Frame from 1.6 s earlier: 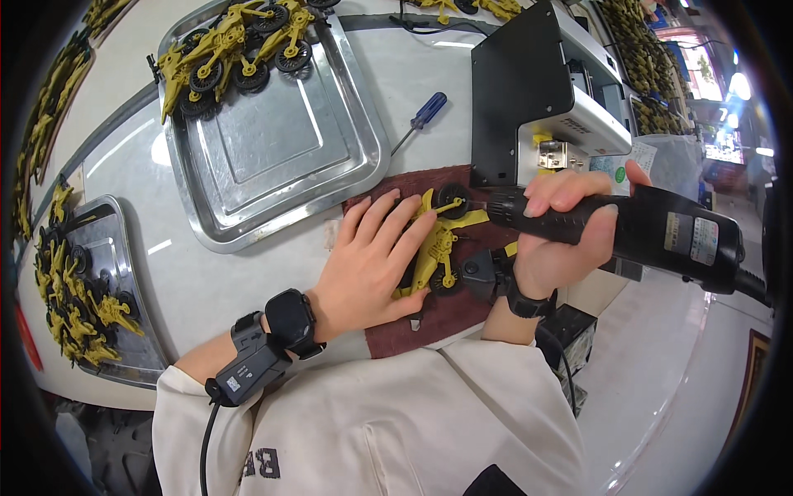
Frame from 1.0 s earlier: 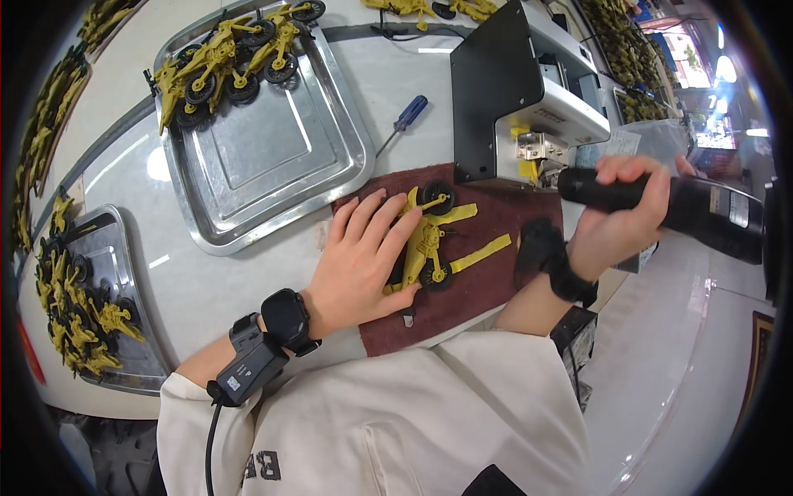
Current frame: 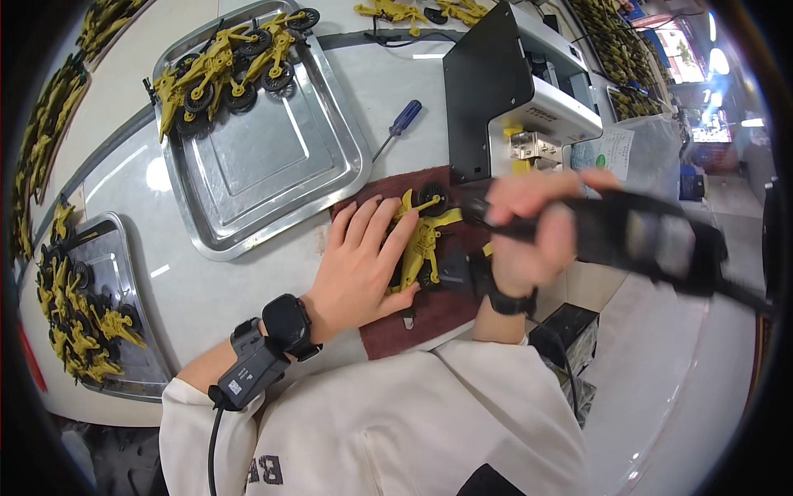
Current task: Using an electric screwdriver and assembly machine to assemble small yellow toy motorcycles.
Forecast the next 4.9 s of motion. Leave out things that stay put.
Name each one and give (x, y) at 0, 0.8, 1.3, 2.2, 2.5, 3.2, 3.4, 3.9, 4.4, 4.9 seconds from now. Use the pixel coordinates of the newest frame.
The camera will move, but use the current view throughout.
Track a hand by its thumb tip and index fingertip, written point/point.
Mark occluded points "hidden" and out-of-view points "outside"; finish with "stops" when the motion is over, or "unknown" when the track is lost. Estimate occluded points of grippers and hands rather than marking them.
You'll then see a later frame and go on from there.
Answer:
black electric screwdriver: (601, 232) (581, 350) (575, 324) (593, 333) (557, 344) (591, 325) (589, 236) (580, 184) stops
yellow toy motorcycle: (420, 241) (423, 241) (424, 241) (419, 240) (420, 242) (419, 241) (418, 245) (415, 280) (395, 222) (390, 210)
right hand: (555, 209)/(592, 160) (547, 379)/(626, 286) (496, 320)/(556, 274) (557, 359)/(639, 261) (473, 355)/(564, 275) (584, 337)/(617, 264) (574, 228)/(611, 204) (488, 290)/(491, 242) (444, 318)/(451, 247) (427, 292)/(439, 231)

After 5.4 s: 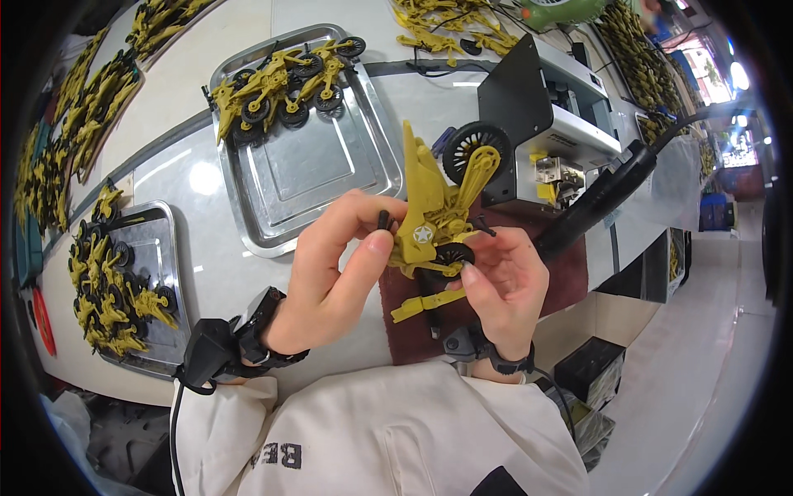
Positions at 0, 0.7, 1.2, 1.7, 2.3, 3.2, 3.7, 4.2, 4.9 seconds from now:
black electric screwdriver: (597, 201) (597, 201) (597, 201) (610, 257) hidden hidden hidden hidden (611, 245)
yellow toy motorcycle: (436, 217) (425, 205) (116, 305) hidden hidden hidden hidden hidden hidden
yellow toy motorcycle: (269, 82) (269, 82) (269, 82) (269, 82) (269, 82) (278, 78) (277, 85) (425, 267) (440, 243)
yellow toy motorcycle: (107, 201) (107, 201) (107, 201) (108, 198) (76, 255) (61, 296) (61, 296) (61, 296) hidden
left hand: (381, 234)/(400, 215) (375, 227)/(391, 198) (112, 325)/(94, 304) (137, 185)/(101, 168) (110, 228)/(85, 215) (334, 103)/(316, 48) (326, 95)/(340, 41) (436, 253)/(455, 223) (417, 254)/(447, 222)
right hand: (462, 269)/(476, 228) (478, 254)/(464, 238) (634, 208)/(642, 194) (620, 238)/(618, 207) (584, 257)/(590, 236) (584, 232)/(580, 225) (587, 227)/(579, 231) (564, 210)/(560, 215) (595, 237)/(620, 200)

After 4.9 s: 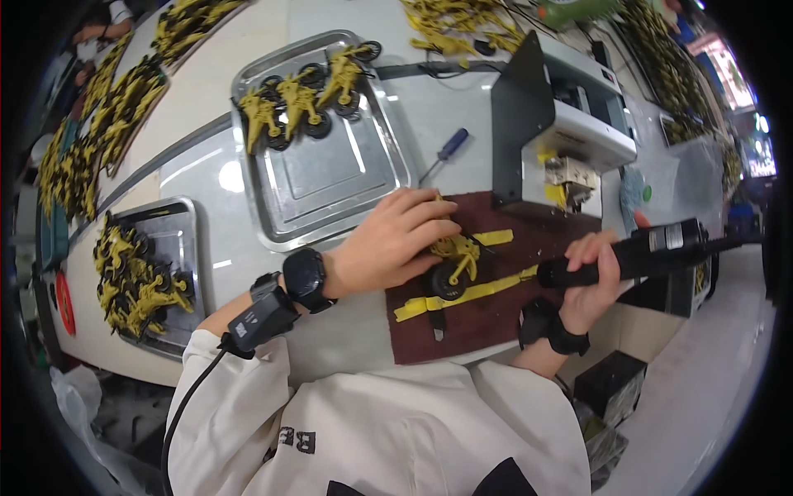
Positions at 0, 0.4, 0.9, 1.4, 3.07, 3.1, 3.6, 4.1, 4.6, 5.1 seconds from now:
black electric screwdriver: (626, 257) (630, 263) (630, 265) (631, 267) (613, 290) (609, 281) (607, 278) (690, 218) (600, 305) (591, 274)
yellow toy motorcycle: (449, 248) (467, 251) (450, 233) (450, 260) (461, 271) (460, 272) (460, 272) (462, 271) (455, 271) (453, 267)
left hand: (430, 258)/(459, 228) (441, 263)/(466, 238) (410, 253)/(447, 211) (440, 324)/(464, 247) (457, 313)/(468, 235) (457, 313)/(468, 234) (457, 313)/(470, 236) (455, 313)/(466, 236) (454, 310)/(464, 223) (454, 314)/(461, 222)
right hand: (608, 247)/(637, 209) (610, 253)/(639, 215) (609, 254)/(640, 219) (610, 252)/(642, 221) (604, 352)/(621, 200) (603, 345)/(617, 197) (559, 319)/(571, 210) (731, 238)/(708, 165) (562, 352)/(611, 204) (560, 343)/(589, 194)

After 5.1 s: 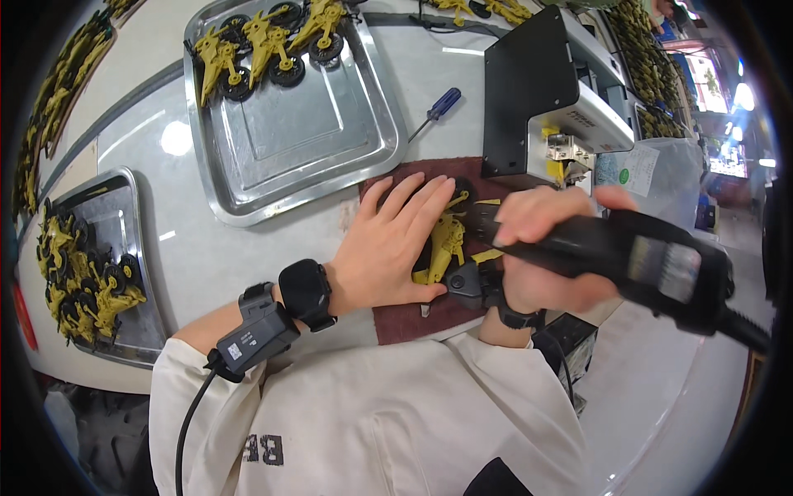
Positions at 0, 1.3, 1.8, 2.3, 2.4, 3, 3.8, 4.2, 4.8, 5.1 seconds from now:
black electric screwdriver: (607, 254) (669, 234) (609, 168) (661, 268) (667, 255) (716, 189) (681, 191) (608, 335) (594, 317) (616, 318)
right hand: (588, 326)/(615, 175) (696, 285)/(676, 178) (642, 185)/(590, 101) (703, 337)/(710, 228) (701, 293)/(688, 209) (763, 266)/(755, 194) (718, 196)/(688, 148) (588, 427)/(629, 290) (589, 387)/(610, 273) (623, 393)/(636, 281)

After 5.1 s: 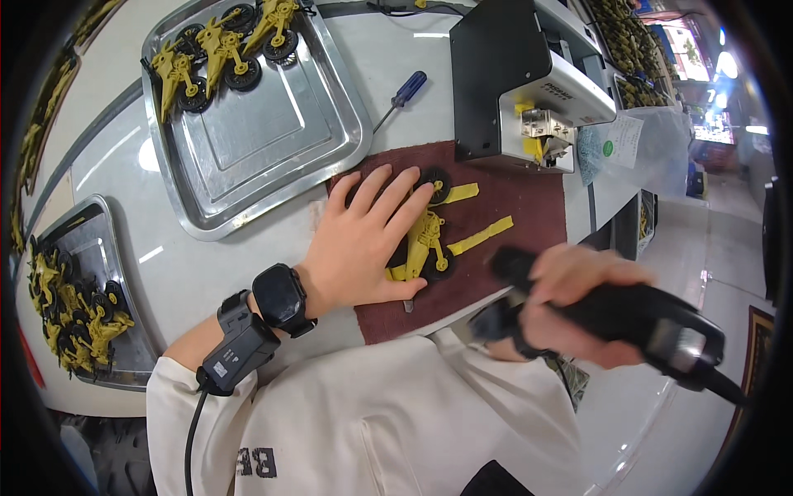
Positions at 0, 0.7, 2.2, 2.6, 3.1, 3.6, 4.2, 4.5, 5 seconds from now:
black electric screwdriver: (610, 310) (606, 304) (603, 221) (599, 221) hidden hidden (578, 184) (583, 186) (585, 163)
yellow toy motorcycle: (423, 234) (426, 235) (230, 282) (74, 324) (74, 324) (74, 324) hidden hidden hidden
yellow toy motorcycle: (174, 72) (174, 72) (174, 72) (174, 72) (215, 77) (217, 72) (169, 97) (146, 112) (172, 156)
yellow toy motorcycle: (221, 50) (221, 50) (221, 50) (221, 50) (221, 50) (221, 50) (217, 91) (191, 104) (261, 125)
left hand: (416, 276)/(427, 185) (418, 277)/(432, 185) (273, 287)/(195, 189) (103, 230)/(47, 206) (263, 91)/(237, 17) (244, 96)/(233, 24) (174, 102)/(181, 62) (140, 99)/(148, 67) (161, 110)/(169, 59)
right hand: (620, 387)/(630, 270) (576, 317)/(635, 232) (591, 203)/(570, 198) (600, 191)/(571, 198) (582, 200)/(567, 200) (561, 185)/(556, 178) (543, 197)/(594, 176) (546, 192)/(593, 178) (553, 181)/(593, 162)

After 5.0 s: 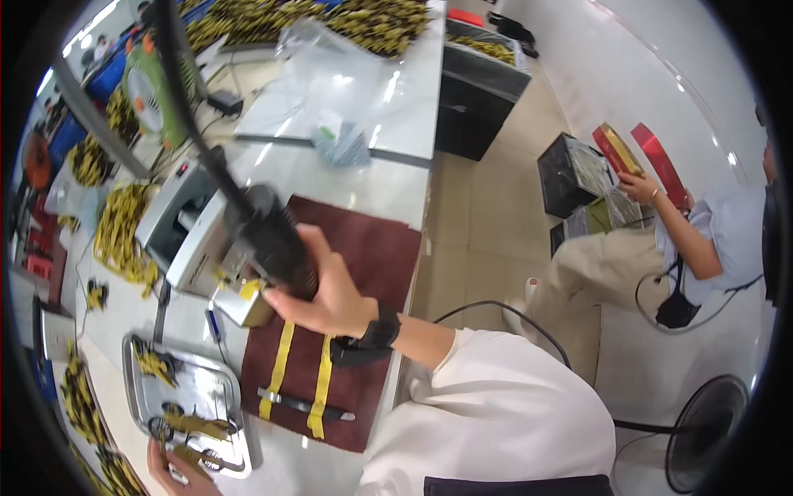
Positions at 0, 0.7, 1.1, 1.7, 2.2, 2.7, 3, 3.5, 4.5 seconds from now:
black electric screwdriver: (275, 246) (329, 231) (319, 237) (342, 229) (341, 240) (341, 243) (335, 277) (293, 214) (257, 377)
yellow toy motorcycle: (188, 459) (274, 393) (295, 404) (306, 402) (307, 387) (294, 378) (302, 380) (306, 384) (295, 381)
yellow toy motorcycle: (192, 425) (244, 386) (233, 394) (185, 403) (184, 426) stops
left hand: (167, 449)/(149, 435) (272, 399)/(253, 382) (306, 400)/(257, 377) (210, 432)/(178, 415) (341, 402)/(285, 373) (336, 391)/(276, 371) (340, 390)/(280, 362) (339, 394)/(284, 364) (333, 394)/(262, 363)
right hand: (273, 296)/(282, 229) (298, 268)/(304, 206) (296, 260)/(300, 206) (308, 264)/(316, 209) (308, 272)/(316, 215) (315, 281)/(320, 215) (323, 311)/(309, 245) (321, 245)/(258, 145) (324, 419)/(191, 324)

